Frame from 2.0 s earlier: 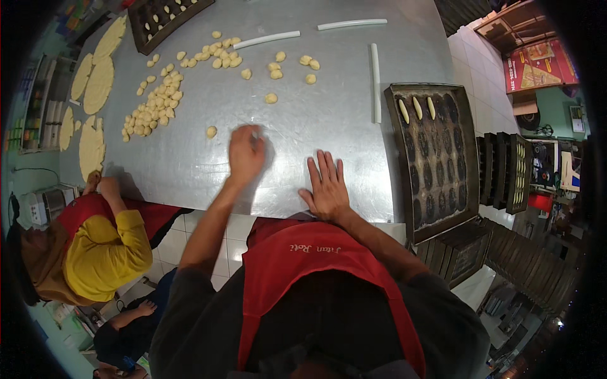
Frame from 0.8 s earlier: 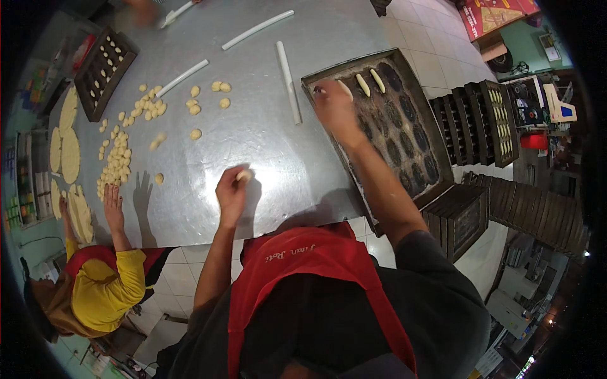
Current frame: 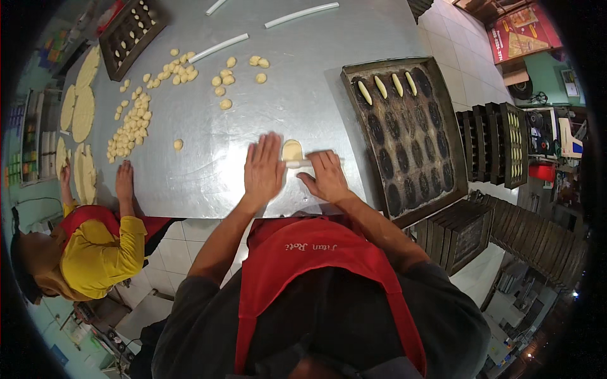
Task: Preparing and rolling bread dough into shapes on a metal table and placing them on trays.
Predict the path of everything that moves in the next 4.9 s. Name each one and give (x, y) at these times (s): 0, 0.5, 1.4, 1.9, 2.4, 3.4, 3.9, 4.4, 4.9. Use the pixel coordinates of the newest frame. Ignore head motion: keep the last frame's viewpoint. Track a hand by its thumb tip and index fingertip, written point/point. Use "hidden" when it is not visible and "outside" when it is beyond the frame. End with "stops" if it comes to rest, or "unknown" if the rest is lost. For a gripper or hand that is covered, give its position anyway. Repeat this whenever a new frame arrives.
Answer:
white rolling pin: (302, 164) (332, 82) (332, 82) (332, 82) (333, 80) (332, 91) stops
dough piece: (292, 152) (292, 160) (292, 163) (457, 72) (426, 80) stops
dough piece: hidden hidden (189, 86) (231, 170) (294, 150) (289, 159) (287, 163) (285, 167) (375, 120)
dough piece: hidden hidden hidden hidden hidden hidden hidden (200, 110) (248, 150)
left hand: (283, 162)/(277, 135) (291, 186)/(292, 168) (194, 86)/(187, 84) (228, 169)/(228, 162) (292, 164)/(294, 150) (293, 180)/(288, 158) (221, 146)/(217, 136) (204, 109)/(198, 106) (252, 148)/(249, 142)
right hand: (301, 170)/(305, 153) (304, 173)/(297, 160) (291, 168)/(292, 152) (444, 78)/(450, 76) (325, 97)/(329, 84) (304, 172)/(293, 158) (270, 187)/(275, 152) (295, 171)/(294, 156) (374, 127)/(376, 117)

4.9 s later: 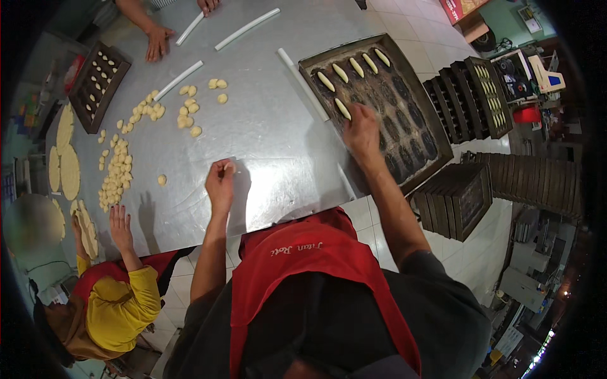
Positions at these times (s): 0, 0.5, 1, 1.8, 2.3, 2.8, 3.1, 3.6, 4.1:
white rolling pin: (303, 84) (288, 152) (281, 166) (282, 75) (282, 75) (282, 75) (293, 73) (274, 154) (287, 100)
dough piece: (230, 168) (274, 162) (273, 155) (277, 162) (279, 167) (334, 123) (365, 100) stops
dough piece: hidden hidden hidden hidden (190, 150) (231, 170) (278, 156) (272, 154) (275, 159)
left hand: (233, 164)/(229, 159) (268, 169)/(261, 145) (276, 181)/(268, 156) (197, 148)/(190, 139) (194, 147)/(186, 145) (236, 169)/(233, 163) (279, 166)/(278, 151) (257, 152)/(242, 129) (279, 181)/(272, 162)
right hand: (345, 116)/(345, 106) (296, 149)/(292, 136) (292, 168)/(291, 158) (256, 183)/(258, 151) (288, 167)/(286, 157) (337, 104)/(342, 96) (291, 89)/(296, 80) (280, 157)/(277, 140) (290, 173)/(279, 159)

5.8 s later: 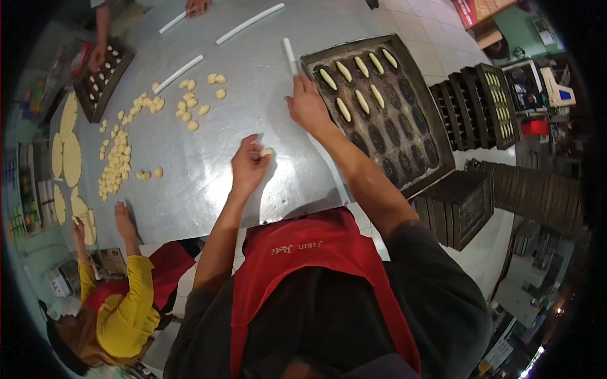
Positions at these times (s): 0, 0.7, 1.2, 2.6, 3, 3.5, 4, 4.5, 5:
white rolling pin: (296, 76) (284, 169) (301, 88) (301, 88) (286, 91) (273, 164) (282, 70) stops
dough piece: (267, 153) (265, 158) (267, 162) (392, 90) stops
dough piece: hidden hidden hidden (209, 177) (267, 154) (262, 157) (265, 165) stops
left hand: (261, 154)/(258, 145) (259, 173)/(251, 149) (260, 186)/(263, 170) (209, 171)/(208, 166) (264, 168)/(268, 154) (257, 167)/(246, 142) (270, 189)/(266, 171) (173, 145)/(169, 139) (184, 139)/(181, 137)
right hand: (288, 95)/(295, 78) (281, 177)/(281, 161) (280, 175)/(271, 161) (400, 103)/(402, 94) (291, 109)/(295, 96) (273, 172)/(274, 152) (279, 178)/(274, 170) (249, 174)/(251, 143) (281, 164)/(278, 156)

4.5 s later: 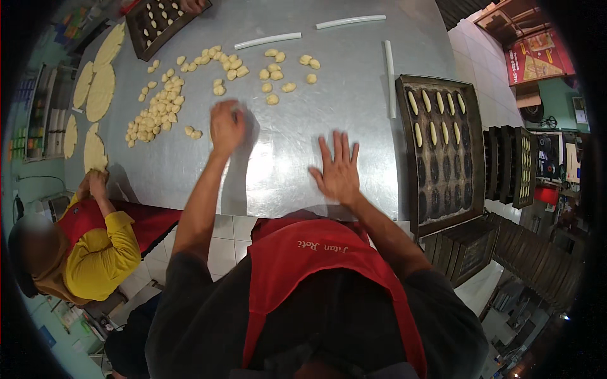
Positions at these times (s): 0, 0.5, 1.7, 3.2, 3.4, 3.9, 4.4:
white rolling pin: (391, 79) (391, 79) (340, 162) (387, 76) (387, 76) (387, 76) (367, 124)
dough piece: (338, 163) (339, 164) (468, 136) stops
dough piece: hidden (257, 108) (336, 155) hidden (331, 167) (422, 166) (422, 168)
dough piece: (272, 99) (272, 99) (272, 99) (276, 106) (273, 118) (303, 145) (339, 155)
left hand: (240, 109)/(237, 101) (255, 108)/(251, 104) (326, 155)/(326, 129) (280, 107)/(274, 100) (274, 119)/(269, 108) (303, 147)/(301, 138) (334, 171)/(338, 154)
right hand: (314, 166)/(328, 137) (350, 167)/(350, 159) (349, 160)/(344, 148) (314, 159)/(320, 141) (340, 174)/(342, 158) (412, 161)/(419, 154) (371, 150)/(374, 137)

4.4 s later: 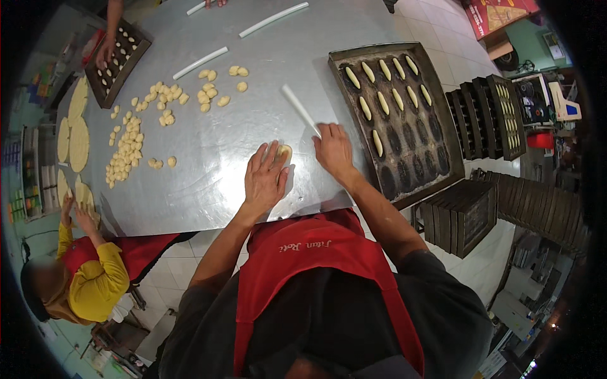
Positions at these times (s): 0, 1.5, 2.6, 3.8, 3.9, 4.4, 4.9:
white rolling pin: (305, 115) (332, 90) (335, 83) (321, 81) stops
dough piece: (284, 153) hidden (394, 138) stops
dough piece: (205, 107) (205, 107) (286, 147) (281, 154) (286, 151) (303, 140) (322, 127)
left hand: (284, 169)/(284, 152) (209, 119)/(202, 114) (281, 150)/(276, 136) (275, 180)/(278, 163) (273, 177)/(275, 164) (211, 98)/(203, 92) (220, 154)/(215, 148)
right hand: (320, 138)/(320, 125) (261, 156)/(268, 129) (323, 108)/(329, 92) (290, 163)/(285, 156) (272, 143)/(274, 134) (254, 136)/(261, 109) (335, 135)/(338, 126)

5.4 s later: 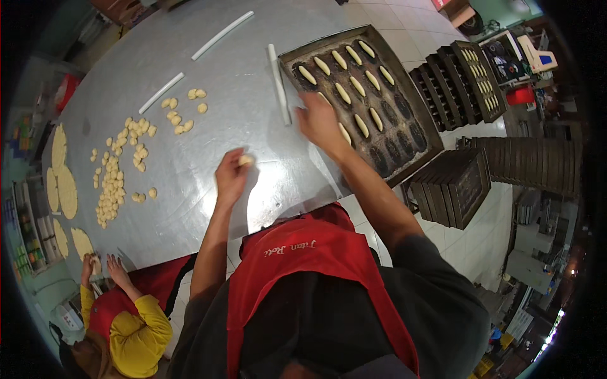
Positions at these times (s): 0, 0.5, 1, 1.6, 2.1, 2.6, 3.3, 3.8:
white rolling pin: (280, 83) (254, 160) (259, 113) (273, 57) (273, 57) (273, 57) (268, 111) (261, 157)
dough piece: (246, 160) (252, 155) (258, 157) (253, 162) (249, 166) (418, 104) (391, 113) (391, 113)
dough piece: hidden hidden hidden (187, 122) (180, 144) (211, 175) (257, 157) (254, 152)
left hand: (245, 163)/(241, 152) (241, 151)/(229, 129) (261, 166)/(253, 145) (197, 160)/(191, 154) (186, 141)/(177, 141) (213, 171)/(210, 168) (260, 179)/(261, 157) (246, 153)/(232, 130)
right hand: (306, 108)/(308, 95) (269, 160)/(262, 150) (276, 152)/(266, 141) (249, 189)/(245, 157) (254, 172)/(250, 149) (407, 114)/(416, 110) (288, 130)/(289, 116) (269, 156)/(267, 140)

